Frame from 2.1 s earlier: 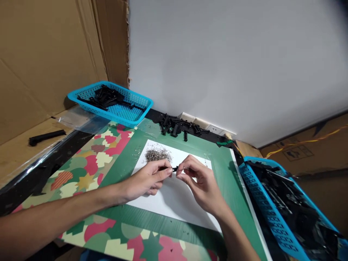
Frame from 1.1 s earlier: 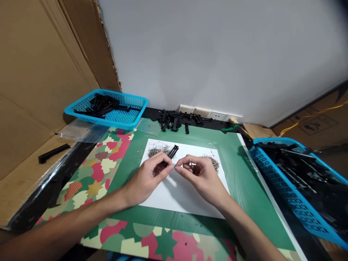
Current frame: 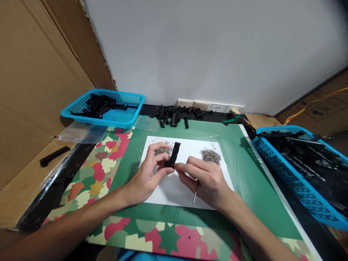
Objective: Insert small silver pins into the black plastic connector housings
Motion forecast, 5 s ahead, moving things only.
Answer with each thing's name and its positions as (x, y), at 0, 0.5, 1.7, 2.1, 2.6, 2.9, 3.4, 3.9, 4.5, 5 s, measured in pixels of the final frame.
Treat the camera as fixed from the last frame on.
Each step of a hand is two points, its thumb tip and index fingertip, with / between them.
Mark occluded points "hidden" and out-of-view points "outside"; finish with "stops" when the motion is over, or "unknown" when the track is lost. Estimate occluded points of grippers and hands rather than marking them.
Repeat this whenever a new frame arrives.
black plastic connector housing: (174, 155) (174, 155) (177, 167) (180, 168) (175, 170) (175, 171) (175, 170) (181, 171) outside outside
thin metal rod tool: (195, 196) (198, 191) hidden hidden (182, 155) (181, 157) (183, 160) hidden hidden hidden
left hand: (172, 166)/(167, 148) (173, 167)/(169, 151) (172, 170)/(174, 165) (171, 172)/(175, 168) (172, 172)/(172, 174) (171, 172)/(172, 175) (171, 170)/(170, 173) (172, 173)/(174, 166) (168, 174)/(181, 172) unknown
right hand: (182, 168)/(177, 169) (182, 169)/(174, 170) (187, 166)/(185, 168) (199, 155)/(189, 156) (175, 162)/(176, 165) (175, 163)/(177, 168) (180, 162)/(178, 168) (192, 172)/(188, 172) outside outside/(342, 194)

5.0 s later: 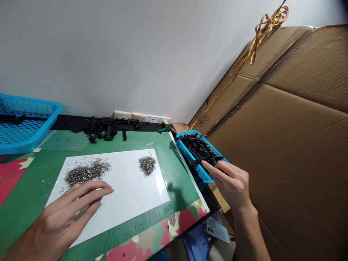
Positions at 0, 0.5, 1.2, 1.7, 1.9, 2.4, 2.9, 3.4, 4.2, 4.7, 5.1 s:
black plastic connector housing: (125, 135) (125, 135) (125, 135) (128, 134) (124, 144) (101, 198) (105, 217) (92, 195) (91, 210) (86, 196) (88, 173)
thin metal rod tool: hidden hidden hidden hidden (131, 133) hidden hidden hidden hidden hidden (130, 169)
right hand: (214, 169)/(202, 165) (212, 158)/(212, 158) (129, 139)/(131, 138) (129, 136)/(133, 133) (134, 133)/(139, 140) (112, 163)/(116, 166) (113, 169)/(112, 170) (108, 169)/(112, 170) (95, 195)/(100, 179) (95, 179)/(97, 181) (120, 162)/(122, 163)

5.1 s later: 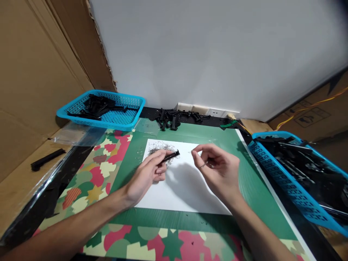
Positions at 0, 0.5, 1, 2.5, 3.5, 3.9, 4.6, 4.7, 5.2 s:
black plastic connector housing: (170, 157) (178, 156) (176, 155) (180, 171) (178, 174) (184, 170) (320, 179) (336, 182) hidden
thin metal rod tool: (204, 164) (190, 189) (191, 194) (186, 162) (185, 158) (199, 156) (309, 173) (327, 175) hidden
left hand: (165, 152)/(173, 155) (177, 171)/(175, 148) (176, 174)/(172, 155) (176, 176)/(179, 170) (174, 179)/(176, 177) (175, 175)/(177, 170) (175, 179)/(186, 171) (175, 180)/(185, 177) (172, 183)/(183, 184)
right hand: (194, 153)/(195, 154) (184, 167)/(181, 171) (180, 170)/(177, 172) (189, 163)/(184, 165) (181, 165)/(181, 172) (194, 162)/(189, 167) (301, 169)/(301, 168) (319, 171)/(327, 174) (183, 136)/(182, 131)

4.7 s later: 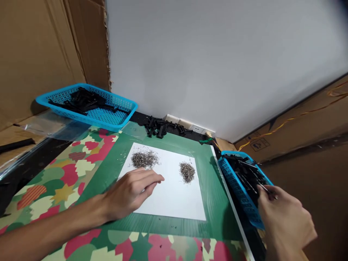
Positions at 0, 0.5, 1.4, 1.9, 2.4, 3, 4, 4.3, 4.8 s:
black plastic connector housing: (162, 130) (162, 130) (152, 158) (145, 155) (150, 158) (146, 155) (137, 150) (132, 146) (140, 149)
thin metal rod tool: (264, 188) hidden hidden hidden hidden hidden (164, 172) (164, 174) (163, 177)
left hand: (155, 184)/(165, 181) (152, 186)/(161, 188) (148, 156)/(151, 148) (154, 159)/(150, 158) (146, 151)/(153, 161) (156, 163)/(156, 166) (147, 159)/(150, 157) (145, 158)/(146, 157) (154, 161)/(155, 163)
right hand: (260, 185)/(265, 187) (168, 145)/(168, 140) (155, 163)/(155, 162) (170, 157)/(168, 157) (163, 157)/(161, 158) (167, 161)/(165, 162) (163, 161)/(161, 162) (161, 161)/(160, 163) (159, 163)/(158, 164)

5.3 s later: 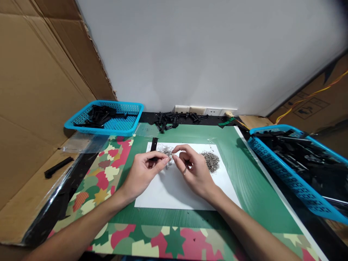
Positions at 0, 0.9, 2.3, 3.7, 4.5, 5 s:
black plastic connector housing: (153, 148) (155, 148) (155, 149) (152, 145) (160, 153) (167, 155)
thin metal rod tool: (185, 172) (183, 177) (178, 178) (189, 167) (189, 173) (188, 181)
left hand: (169, 159)/(169, 160) (169, 160)/(170, 165) (167, 158)/(166, 165) (162, 154)/(162, 156) (159, 156)/(164, 159) (164, 162)/(161, 158)
right hand: (175, 157)/(174, 157) (175, 160)/(171, 160) (173, 162)/(168, 163) (179, 156)/(177, 158) (179, 161)/(174, 162) (174, 168)/(168, 169)

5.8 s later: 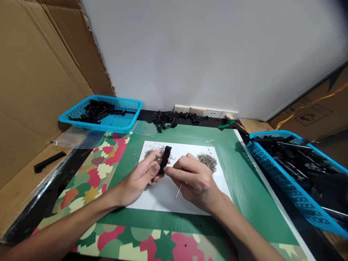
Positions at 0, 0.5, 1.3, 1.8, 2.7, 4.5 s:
black plastic connector housing: (165, 159) (167, 163) (168, 174) (174, 172) (170, 175) outside
thin metal rod tool: (179, 191) (175, 189) (183, 187) (181, 177) (177, 158) hidden
left hand: (160, 163)/(166, 162) (160, 159)/(172, 163) (169, 177)/(169, 172) (168, 176)/(168, 173) (168, 177)/(167, 179) (168, 187)/(175, 182)
right hand: (177, 170)/(165, 174) (178, 167)/(166, 171) (175, 175)/(171, 178) (189, 162)/(178, 163) (173, 164)/(172, 173) outside

